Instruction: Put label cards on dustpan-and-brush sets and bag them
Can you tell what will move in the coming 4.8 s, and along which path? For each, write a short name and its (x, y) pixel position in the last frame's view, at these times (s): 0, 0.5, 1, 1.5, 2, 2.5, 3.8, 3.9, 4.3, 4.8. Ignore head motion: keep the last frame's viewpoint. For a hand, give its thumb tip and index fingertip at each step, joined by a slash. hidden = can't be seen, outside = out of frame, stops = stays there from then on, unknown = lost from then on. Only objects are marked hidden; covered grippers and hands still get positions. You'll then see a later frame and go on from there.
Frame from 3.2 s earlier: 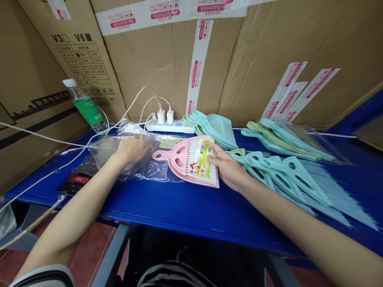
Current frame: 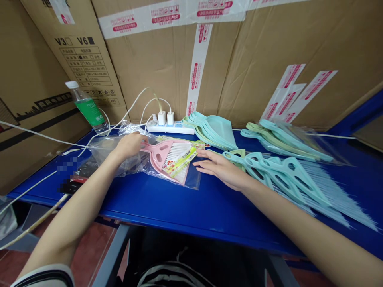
pink dustpan-and-brush set: (169, 159) (171, 163) (173, 164) stops
yellow-green label card: (181, 162) (179, 164) (183, 169) (180, 164) (184, 171) stops
clear plastic bag: (171, 164) (175, 169) (177, 171) stops
left hand: (139, 145)/(146, 145) (142, 145)/(150, 147) (143, 145)/(151, 148) (145, 145)/(153, 147) (146, 144)/(154, 147) (147, 144)/(154, 146) (148, 143)/(155, 145) (148, 143)/(155, 144) (147, 143)/(155, 143) (152, 142)/(152, 139)
right hand: (197, 165)/(191, 152) (197, 164)/(190, 158) (203, 161)/(191, 162) (202, 161)/(190, 162) (207, 161)/(192, 163) (204, 163)/(188, 161) (198, 166)/(190, 164) (198, 167)/(189, 165) (200, 166)/(192, 168) (203, 165)/(193, 162)

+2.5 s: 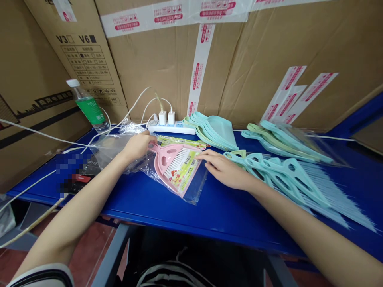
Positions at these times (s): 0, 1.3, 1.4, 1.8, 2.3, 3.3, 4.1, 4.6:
yellow-green label card: (185, 170) (185, 168) (185, 168) (185, 168) (183, 170) (178, 176) stops
left hand: (148, 144)/(155, 146) (149, 142)/(156, 144) (149, 142)/(156, 144) (148, 142)/(156, 143) (153, 141)/(153, 138) (168, 154)/(172, 146) (169, 152)/(177, 150) (169, 152)/(175, 150)
right hand: (205, 163)/(189, 161) (200, 166)/(191, 164) (199, 167)/(190, 165) (201, 166)/(193, 168) (204, 165)/(194, 162) (208, 171)/(191, 160) (202, 185)/(189, 164) (205, 182)/(190, 166)

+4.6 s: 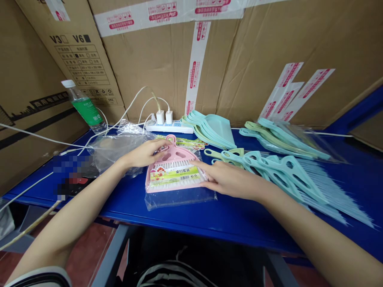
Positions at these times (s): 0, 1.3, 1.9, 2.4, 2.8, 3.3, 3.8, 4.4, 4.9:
left hand: (167, 152)/(173, 150) (162, 149)/(169, 147) (162, 149)/(171, 147) (164, 150)/(170, 148) (165, 150)/(168, 149) (163, 152)/(170, 149) (165, 151)/(171, 148) (166, 151)/(170, 149) (163, 152)/(166, 154)
right hand: (203, 182)/(187, 165) (203, 180)/(187, 169) (198, 180)/(187, 173) stops

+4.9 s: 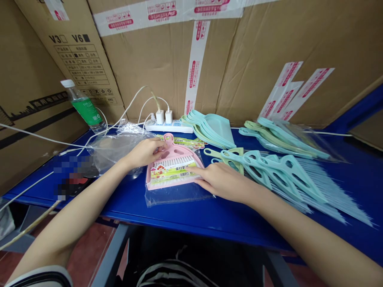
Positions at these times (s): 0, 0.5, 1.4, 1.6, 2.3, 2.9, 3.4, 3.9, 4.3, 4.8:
pink dustpan-and-brush set: (173, 164) (173, 164) (173, 164) (173, 164) (174, 164) (174, 162) (177, 157) stops
yellow-green label card: (174, 172) (173, 171) (174, 169) (174, 169) (175, 172) (175, 170) (176, 167) (177, 166) stops
clear plastic bag: (176, 175) (176, 175) (176, 175) (176, 175) (177, 175) (177, 175) (177, 170) stops
left hand: (163, 151)/(165, 154) (163, 153)/(165, 157) (161, 152)/(164, 157) (161, 151)/(164, 155) (164, 155)/(165, 155) (152, 185)/(156, 177) (150, 171)/(156, 161) (149, 170)/(152, 166) (160, 184)/(155, 177) (158, 185)/(157, 187)
right hand: (197, 178)/(188, 173) (197, 178)/(186, 172) (201, 170)/(192, 166) (198, 171)/(190, 164) (197, 178)/(188, 163) (201, 180)/(191, 152) (200, 181)/(193, 152) (199, 178)/(191, 155) (199, 175)/(190, 159) (199, 175)/(191, 160)

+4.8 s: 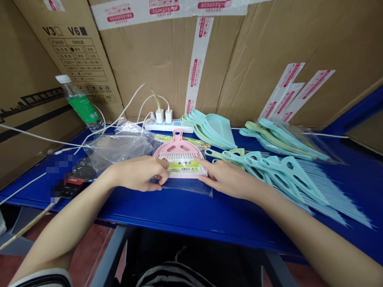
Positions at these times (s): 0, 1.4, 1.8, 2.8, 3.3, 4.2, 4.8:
clear plastic bag: (179, 169) (178, 162) stops
left hand: (158, 187)/(158, 189) (161, 167)/(159, 170) (164, 167)/(157, 171) (163, 167)/(156, 170) (161, 166)/(157, 169) (158, 164)/(158, 165) (156, 164)/(157, 165)
right hand: (200, 176)/(192, 161) (199, 170)/(190, 173) (197, 165)/(195, 171) (198, 168)/(186, 164) (198, 164)/(183, 157) (201, 165)/(185, 167) (197, 166)/(186, 168)

